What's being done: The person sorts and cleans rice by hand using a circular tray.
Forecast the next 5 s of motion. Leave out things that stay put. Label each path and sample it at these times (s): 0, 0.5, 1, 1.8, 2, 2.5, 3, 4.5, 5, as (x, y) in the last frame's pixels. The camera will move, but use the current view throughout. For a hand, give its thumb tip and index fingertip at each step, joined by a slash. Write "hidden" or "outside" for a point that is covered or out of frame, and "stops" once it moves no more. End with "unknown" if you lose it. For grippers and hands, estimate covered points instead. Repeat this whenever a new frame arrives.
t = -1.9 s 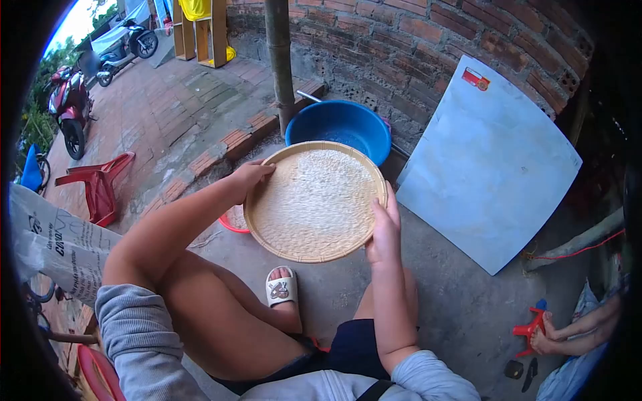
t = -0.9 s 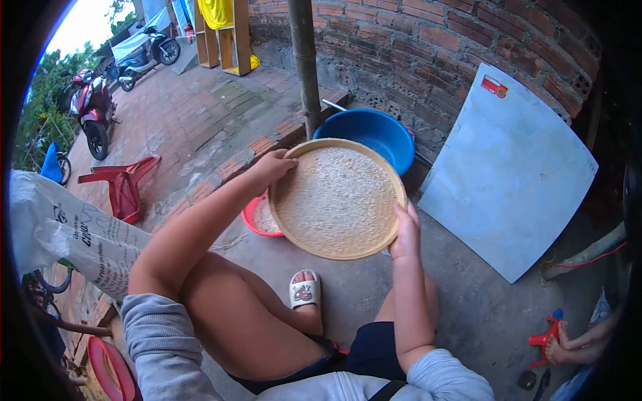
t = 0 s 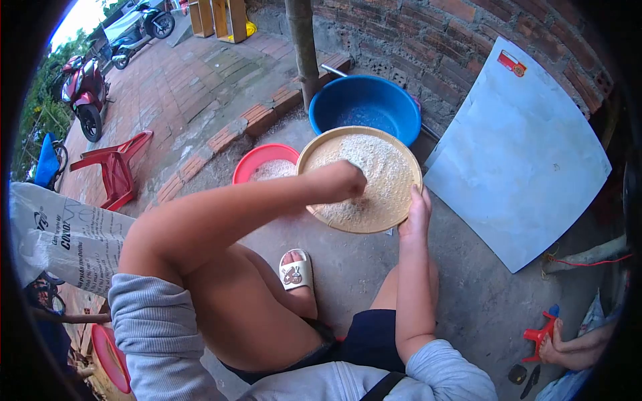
round woven bamboo tray: (359, 179) (410, 176) (398, 169) (418, 206) (353, 199) (393, 206) (389, 220) (375, 235) (375, 235)
left hand: (354, 197)/(357, 193) (323, 167)/(328, 143) (354, 116)/(343, 100) (358, 166)/(361, 149) (300, 161)/(309, 147) (347, 160)/(353, 147) (349, 188)/(349, 186) (373, 241)/(376, 235) (390, 223)/(391, 212)
right hand: (416, 185)/(413, 173) (453, 189)/(454, 181) (465, 177)/(457, 163) (479, 204)/(471, 186) (431, 192)/(431, 172) (462, 213)/(465, 195) (437, 221)/(441, 212) (394, 221)/(388, 224) (400, 221)/(389, 221)

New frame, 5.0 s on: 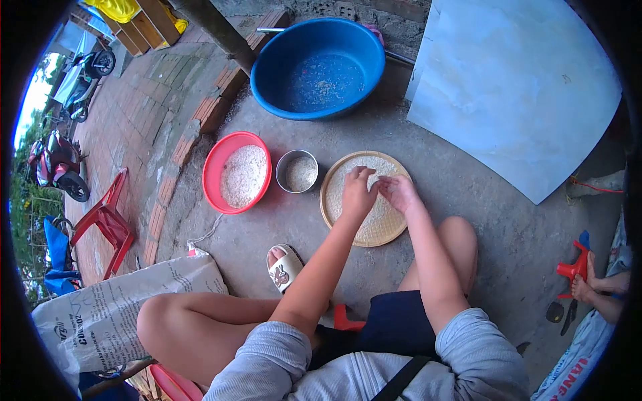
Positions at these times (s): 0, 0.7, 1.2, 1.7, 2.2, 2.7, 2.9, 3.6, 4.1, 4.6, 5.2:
left hand: (376, 186)/(374, 173) (374, 184)/(372, 176) (337, 174)/(352, 166) (291, 156)/(298, 154) (334, 171)/(346, 173) (347, 177)/(360, 176) (345, 175)/(357, 174) (328, 183)/(340, 181) (323, 177)/(334, 176) (338, 194)/(348, 193) (331, 186)/(342, 186)
right hand: (391, 176)/(378, 179) (386, 176)/(373, 181) (340, 195)/(334, 186) (373, 179)/(371, 171) (366, 200)/(366, 197) (352, 191)/(349, 188) (373, 182)/(372, 175) (367, 194)/(366, 192) (364, 200)/(366, 184) (360, 196)/(358, 191) (364, 206)/(364, 192)

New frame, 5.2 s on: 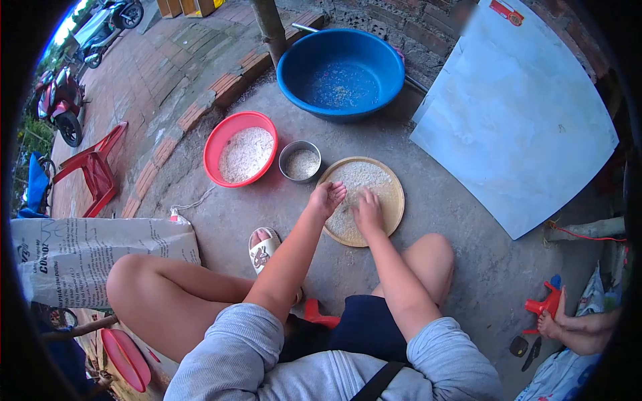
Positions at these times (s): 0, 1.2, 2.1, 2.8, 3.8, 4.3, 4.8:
round woven bamboo tray: (359, 202) (359, 202) (359, 202) (359, 202) (357, 201) (411, 123) (466, 152)
left hand: (330, 181)/(340, 182) (360, 172)/(359, 169) (372, 201)/(375, 193) (336, 203)/(332, 188) (316, 196)/(310, 192) (323, 65)/(321, 61) (341, 91)/(356, 67)
right hand: (356, 206)/(359, 193) (376, 191)/(367, 188) (394, 191)/(384, 186) (377, 191)/(368, 189) (396, 201)/(403, 200) (511, 183)/(506, 176) (567, 208)/(558, 203)

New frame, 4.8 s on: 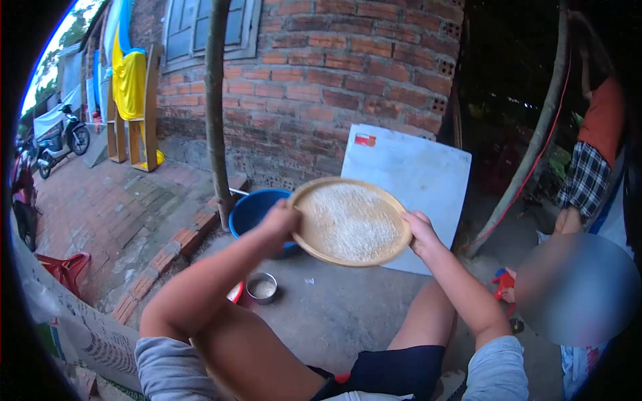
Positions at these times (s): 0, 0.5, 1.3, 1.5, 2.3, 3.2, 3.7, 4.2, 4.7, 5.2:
round woven bamboo tray: (349, 222) (322, 214) (308, 221) (291, 219) (303, 229) (316, 216) (316, 222) (305, 234) (300, 244) (311, 230)
left hand: (300, 215)/(301, 206) (272, 203)/(276, 201) (267, 226)/(265, 227) (244, 211)/(245, 212) (260, 217)/(262, 218) (276, 208)/(276, 207) (280, 220)/(276, 219) (271, 222)/(268, 222) (323, 227)/(325, 220) (314, 234)/(316, 232)
right hand: (404, 214)/(401, 216) (369, 203)/(367, 208) (345, 191)/(343, 197) (335, 201)/(333, 207) (348, 215)/(346, 221) (357, 198)/(354, 201) (347, 202)/(341, 208) (340, 207)/(330, 215) (338, 209)/(330, 216) (351, 208)/(343, 215)

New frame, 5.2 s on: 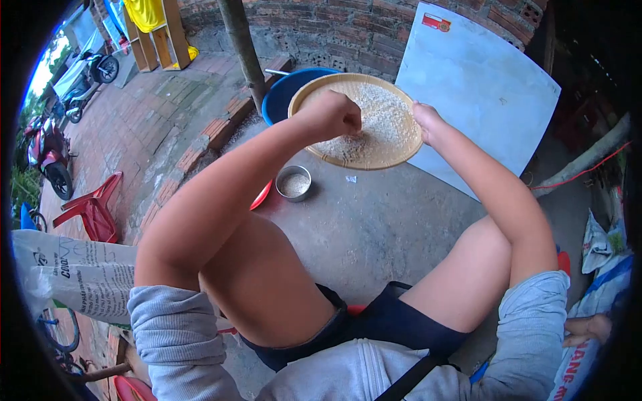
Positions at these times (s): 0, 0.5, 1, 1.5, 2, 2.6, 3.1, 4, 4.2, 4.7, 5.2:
round woven bamboo tray: (356, 121) (350, 160) (354, 200) stops
left hand: (353, 131)/(356, 127) (331, 119)/(330, 119) (337, 137)/(338, 139) (297, 168)/(297, 168) (342, 184)/(341, 181) (337, 191)/(348, 191) (329, 193)/(339, 194) (331, 194)/(340, 194) (328, 191)/(335, 192) (306, 174)/(303, 175) (360, 192)/(363, 177)
right hand: (412, 101)/(400, 107) (395, 140)/(390, 148) (390, 187)/(389, 192) (366, 208)/(369, 194) (358, 214)/(355, 205) (350, 200)/(344, 194) (361, 206)/(360, 201) (348, 201)/(347, 200) (334, 198)/(332, 197) (367, 185)/(369, 181) (376, 192)/(380, 182)

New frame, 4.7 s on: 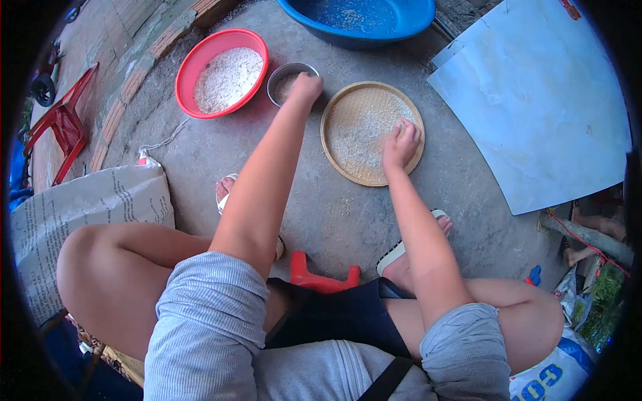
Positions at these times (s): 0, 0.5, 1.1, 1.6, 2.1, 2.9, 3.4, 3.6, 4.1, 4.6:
left hand: (316, 80)/(312, 79) (385, 129)/(396, 111) (395, 124)/(402, 112) (370, 137)/(377, 130) (351, 113)/(352, 109) (353, 164)/(358, 158) (390, 131)/(388, 125) (373, 162)/(373, 156) (398, 136)/(401, 131) (387, 144)/(389, 141)
right hand: (399, 126)/(404, 120) (405, 137)/(415, 127) (403, 137)/(416, 125) (402, 139)/(416, 127) (389, 118)/(382, 116) (403, 139)/(391, 133) (400, 124)/(392, 122) (419, 131)/(411, 129) (400, 125)/(390, 126) (404, 130)/(393, 129)

